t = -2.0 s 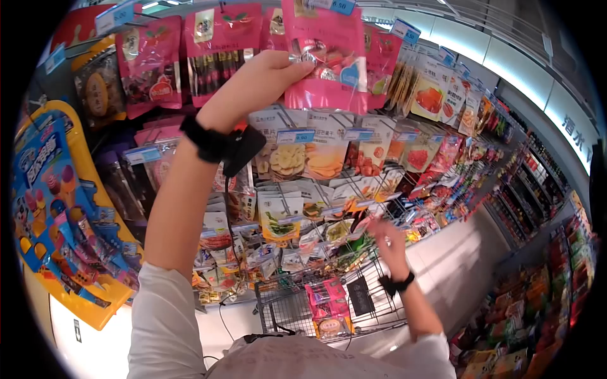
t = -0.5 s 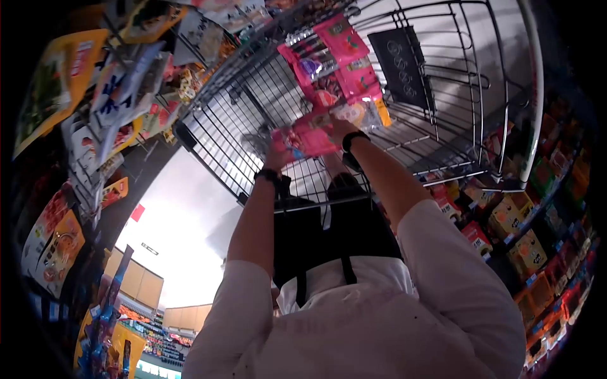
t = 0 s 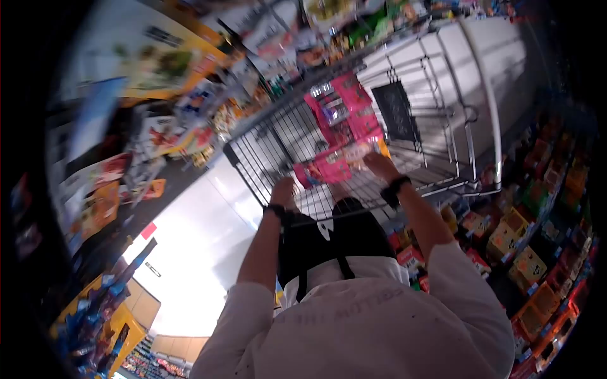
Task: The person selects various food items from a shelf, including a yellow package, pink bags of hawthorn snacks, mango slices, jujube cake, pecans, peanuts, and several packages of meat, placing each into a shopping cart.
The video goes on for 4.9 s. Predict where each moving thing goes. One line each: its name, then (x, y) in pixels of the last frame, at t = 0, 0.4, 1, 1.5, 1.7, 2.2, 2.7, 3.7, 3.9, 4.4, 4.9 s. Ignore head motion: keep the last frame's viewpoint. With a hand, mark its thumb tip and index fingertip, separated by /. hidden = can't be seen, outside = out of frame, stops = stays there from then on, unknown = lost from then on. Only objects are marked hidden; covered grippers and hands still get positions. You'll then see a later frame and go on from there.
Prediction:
pink hawthorn snack bag with blue label: hidden hidden hidden hidden hidden hidden (467, 289) (329, 164) (330, 169) stops
left hand: (292, 182)/(291, 179) (205, 229)/(204, 223) unknown
right hand: (365, 163)/(366, 161) (427, 215)/(427, 210) unknown

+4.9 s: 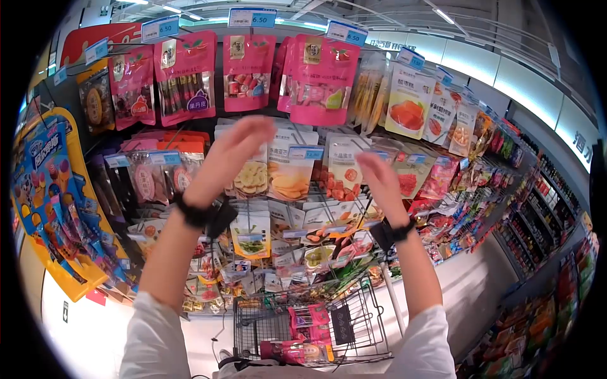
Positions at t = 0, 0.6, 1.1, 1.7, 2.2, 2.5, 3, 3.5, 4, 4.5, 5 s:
pink hawthorn snack bag with green label: (322, 81) (333, 81) (331, 238) (244, 295) (238, 308) (257, 323) (277, 340) (277, 334) (279, 333) (285, 332) (285, 332)
left hand: (261, 132)/(270, 125) (328, 96)/(321, 99) (305, 272)/(306, 261) (241, 324)/(236, 315) (231, 335)/(226, 325) (235, 329)/(230, 319) (267, 329)/(261, 324) (268, 331)/(264, 324) (267, 335)/(266, 331) (231, 333)/(232, 332) (224, 283)/(228, 281)
right hand: (363, 167)/(360, 156) (357, 106)/(358, 98) (336, 264)/(333, 251) (253, 316)/(253, 313) (251, 309)/(247, 305) (277, 311)/(275, 309) (291, 342)/(291, 340) (291, 332)/(295, 322) (289, 340)/(290, 332) (308, 355)/(307, 355) (362, 279)/(358, 275)

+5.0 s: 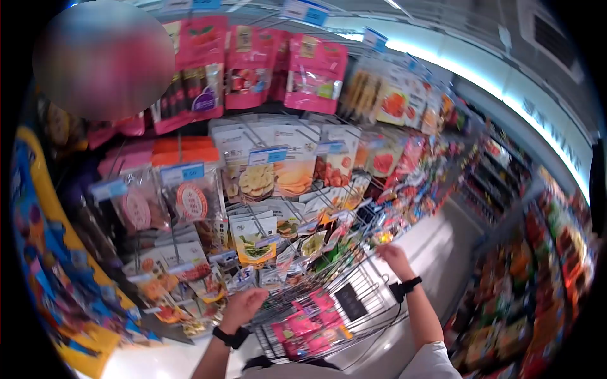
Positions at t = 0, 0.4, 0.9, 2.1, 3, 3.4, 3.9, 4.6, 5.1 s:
pink hawthorn snack bag with green label: (316, 74) (316, 74) (316, 76) (301, 287) (306, 329) (302, 322) (304, 322) stops
left hand: (263, 296)/(266, 292) (328, 232)/(329, 227) (335, 232)/(334, 229) (299, 326)/(293, 307) (281, 334)/(275, 326) (289, 323)/(279, 320) (298, 329)/(294, 326) (280, 308)/(283, 306) (304, 279)/(312, 277)
right hand: (383, 251)/(377, 249) (370, 128)/(361, 120) (339, 104)/(325, 96) (343, 316)/(340, 292) (328, 319)/(321, 317) (316, 317)/(316, 313) (324, 321)/(324, 314) (370, 311)/(366, 311) (387, 156)/(388, 137)

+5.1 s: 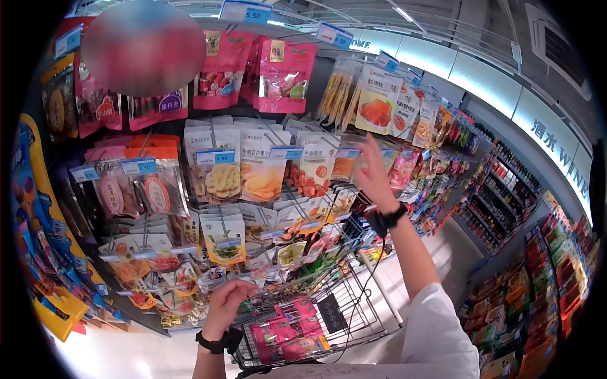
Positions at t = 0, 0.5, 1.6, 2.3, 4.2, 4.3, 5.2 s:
clear bag of yellow dried mango slices: (347, 93) (359, 93) (294, 276) (303, 295) (266, 316) stops
left hand: (242, 285)/(252, 284) (267, 271)/(275, 269) (293, 293)/(296, 291) (298, 310)/(299, 308) (243, 349)/(246, 349) (240, 345)/(243, 345) (248, 248)/(257, 248)
right hand: (354, 166)/(356, 145) (362, 122)/(368, 104) (336, 305)/(338, 294) (319, 311)/(322, 307) (276, 319)/(274, 321) (286, 322)/(283, 324) (357, 138)/(364, 122)

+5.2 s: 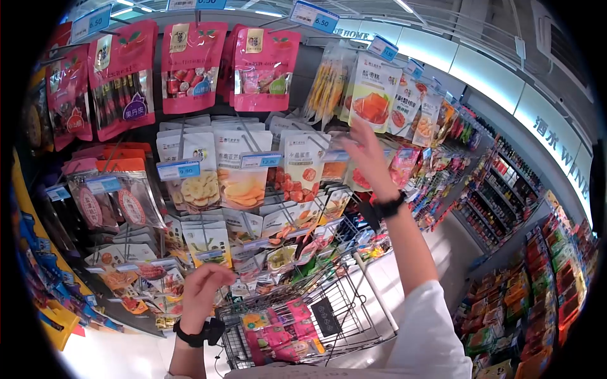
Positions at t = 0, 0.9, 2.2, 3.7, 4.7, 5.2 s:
clear bag of yellow dried mango slices: (334, 83) (379, 104) (278, 334) (333, 296) stops
metal wire shopping cart: (303, 324) (303, 324) (302, 331) (307, 322) (348, 312) (357, 297)
left hand: (219, 272)/(229, 272) (370, 155)/(363, 136) (241, 349)/(237, 339) (270, 336)/(263, 329) (305, 322)/(297, 313) (286, 292)/(283, 287)
right hand: (347, 140)/(355, 121) (383, 142)/(391, 127) (290, 326)/(285, 328) (386, 318)/(391, 316) (424, 295)/(426, 291) (422, 290)/(430, 277)

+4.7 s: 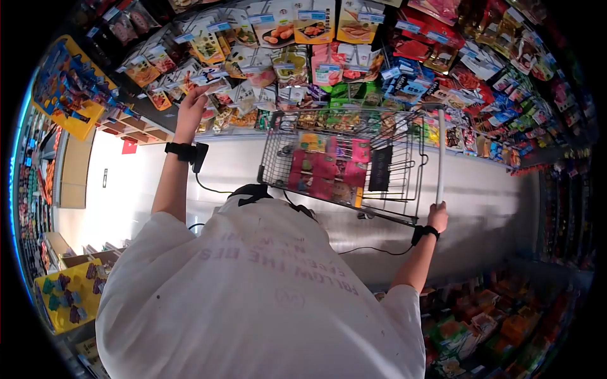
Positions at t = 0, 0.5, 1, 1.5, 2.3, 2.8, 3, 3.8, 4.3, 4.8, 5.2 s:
white and yellow jujube cake pouch: hidden hidden hidden hidden (372, 45) (357, 141) (343, 165) (341, 166) (341, 166) hidden hidden
metal wire shopping cart: (349, 166) (370, 156) (390, 157) stops
left hand: (204, 94)/(208, 85) (219, 68)/(224, 65) outside outside (349, 57)/(357, 42) (345, 141)/(348, 136) (336, 160)/(338, 160) (339, 136)/(336, 134) (307, 27)/(314, 26) unknown
right hand: (433, 203)/(441, 201) (440, 197)/(459, 190) outside unknown

